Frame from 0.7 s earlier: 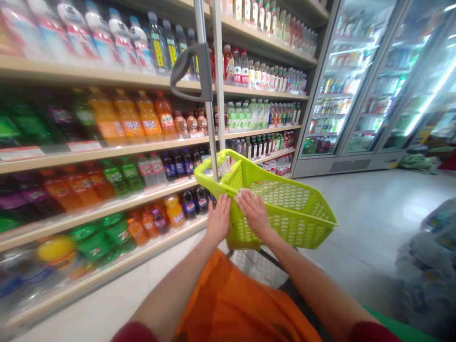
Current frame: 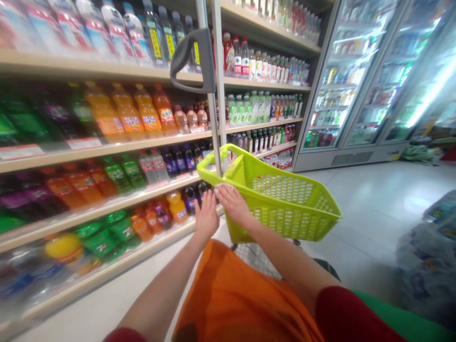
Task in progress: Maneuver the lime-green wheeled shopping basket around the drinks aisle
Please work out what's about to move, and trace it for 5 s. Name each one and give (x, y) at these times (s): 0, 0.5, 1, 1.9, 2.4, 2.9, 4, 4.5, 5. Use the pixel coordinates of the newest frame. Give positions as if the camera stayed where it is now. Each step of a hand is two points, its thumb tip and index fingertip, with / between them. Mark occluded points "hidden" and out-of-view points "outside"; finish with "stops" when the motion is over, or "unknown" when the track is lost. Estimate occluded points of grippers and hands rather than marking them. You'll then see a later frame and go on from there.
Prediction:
lime-green wheeled shopping basket: (269, 198) (269, 198) (267, 192) (265, 194) (262, 192) (263, 191) (261, 192) (265, 194) (271, 195)
small crumpled whitish cloth: (219, 189) (223, 179) (235, 180) (293, 198) (325, 204) (319, 203) (321, 206) (321, 206) (312, 202)
left hand: (214, 215)/(214, 195) (213, 209)/(211, 189) (228, 194)/(232, 177) (252, 204)/(256, 190) (269, 213)/(272, 197) (271, 213)/(275, 197) (262, 212)/(264, 193) (269, 218)/(269, 195) (255, 209)/(257, 189)
right hand: (224, 203)/(215, 194) (226, 192)/(219, 182) (237, 185)/(232, 176) (297, 209)/(290, 196) (328, 215)/(323, 202) (322, 215)/(316, 202) (326, 216)/(321, 202) (326, 215)/(319, 201) (318, 211)/(311, 198)

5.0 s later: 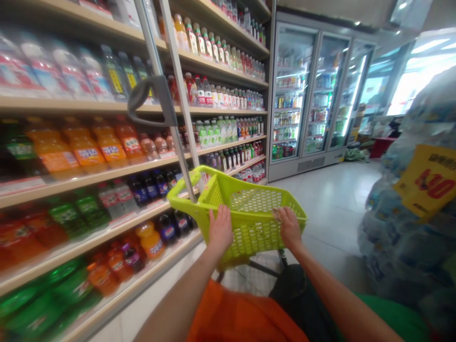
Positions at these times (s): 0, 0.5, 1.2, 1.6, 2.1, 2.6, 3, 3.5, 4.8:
small crumpled whitish cloth: (277, 213) (260, 215) (217, 205) (207, 171) (197, 183) (202, 177) (215, 214) (218, 226) (217, 207)
left hand: (227, 229)/(228, 209) (214, 225)/(211, 204) (208, 218)/(206, 200) (198, 218)/(196, 197) (200, 221)/(198, 199) (202, 221)/(200, 199) (203, 221)/(200, 199) (216, 230)/(220, 226) (207, 246)/(209, 226)
right hand: (284, 220)/(276, 209) (270, 221)/(260, 212) (218, 211)/(215, 198) (215, 181)/(206, 167) (208, 192)/(196, 189) (209, 184)/(198, 180) (223, 224)/(213, 217) (221, 230)/(216, 218) (221, 224)/(212, 215)

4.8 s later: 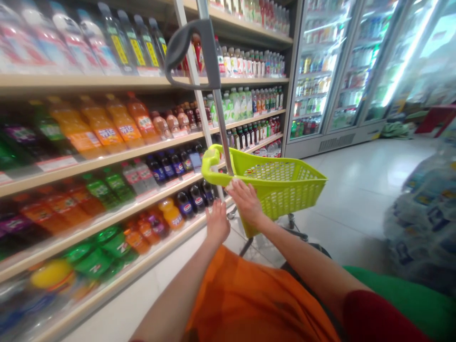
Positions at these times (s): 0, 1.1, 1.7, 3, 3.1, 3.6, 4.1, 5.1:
small crumpled whitish cloth: (232, 184) (236, 207) (236, 206) (243, 178) (233, 179) (244, 183) (262, 186) (277, 182)
left hand: (223, 221)/(224, 203) (227, 225)/(228, 205) (225, 224)/(227, 205) (225, 187)/(224, 172) (225, 189)/(224, 175) (227, 193)/(226, 177) (239, 196)/(240, 185) (257, 193)/(253, 181)
right hand: (237, 201)/(228, 192) (242, 215)/(233, 208) (243, 214)/(233, 208) (249, 186)/(243, 173) (239, 185)/(233, 173) (252, 192)/(244, 176) (267, 192)/(262, 177) (280, 188)/(276, 174)

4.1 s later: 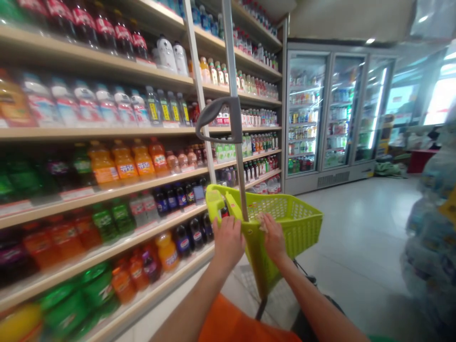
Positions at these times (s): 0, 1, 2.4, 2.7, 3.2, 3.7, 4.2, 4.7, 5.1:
small crumpled whitish cloth: (263, 223) (275, 221) (286, 215) (281, 214) (265, 210) (266, 207) (267, 211) (269, 213) (249, 210)
left hand: (240, 233)/(241, 222) (258, 231)/(253, 219) (260, 230)/(255, 211) (255, 230)/(249, 211) (252, 229)/(249, 211) (265, 221)/(265, 204) (261, 219)/(266, 211) (274, 219)/(270, 221) (244, 213)/(249, 203)
right hand: (268, 230)/(262, 215) (278, 227)/(273, 213) (295, 229)/(286, 211) (287, 227)/(279, 209) (273, 228)/(261, 210) (266, 228)/(265, 204) (296, 229)/(290, 215) (284, 227)/(281, 210) (289, 230)/(284, 214)

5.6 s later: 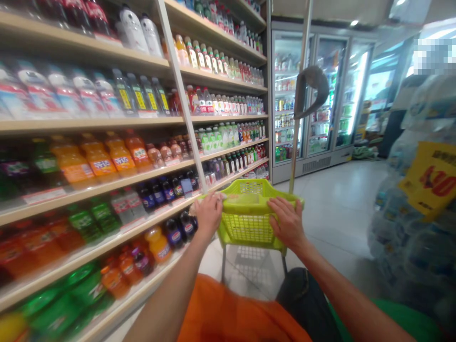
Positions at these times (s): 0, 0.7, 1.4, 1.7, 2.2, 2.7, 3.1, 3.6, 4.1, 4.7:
lime-green wheeled shopping basket: (249, 213) (245, 215) (232, 214) (233, 214) (239, 213) (238, 212) (231, 214) stops
small crumpled whitish cloth: (217, 199) (217, 197) (205, 205) (189, 201) (211, 202) (221, 201) (258, 200) (250, 200) (232, 191) (262, 190)
left hand: (222, 200)/(224, 196) (216, 202)/(219, 193) (208, 213)/(206, 200) (189, 205)/(192, 199) (210, 203)/(212, 195) (218, 202)/(221, 194) (256, 205)/(259, 196) (248, 206)/(252, 197) (232, 207)/(229, 189) (223, 213)/(220, 197)
right hand: (272, 214)/(267, 203) (272, 208)/(271, 200) (255, 211)/(252, 199) (257, 212)/(252, 199) (268, 208)/(266, 192) (270, 209)/(269, 192) (271, 209)/(270, 190) (262, 211)/(258, 193) (228, 208)/(226, 191) (268, 202)/(257, 191)

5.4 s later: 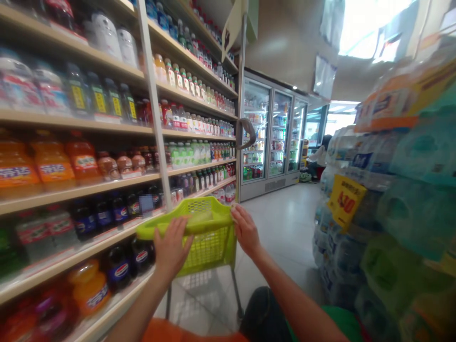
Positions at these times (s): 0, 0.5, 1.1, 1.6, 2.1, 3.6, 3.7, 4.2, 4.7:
lime-green wheeled shopping basket: (197, 236) (197, 234) (199, 234) (201, 235) (203, 235) (202, 233) (203, 233) stops
small crumpled whitish cloth: (234, 209) (234, 211) (220, 212) (210, 215) (203, 219) (182, 228) (186, 227) (167, 227) (190, 223)
left hand: (190, 233)/(190, 217) (181, 239)/(178, 223) (181, 239)/(178, 224) (177, 244)/(173, 226) (176, 246)/(174, 228) (176, 232)/(183, 221) (181, 232)/(188, 221) (160, 234)/(169, 224) (185, 229)/(192, 220)
right hand: (239, 221)/(231, 209) (234, 222)/(228, 209) (222, 225)/(215, 211) (212, 226)/(205, 214) (207, 228)/(200, 215) (212, 229)/(210, 214) (212, 230)/(209, 214) (215, 229)/(212, 214) (219, 229)/(216, 213)

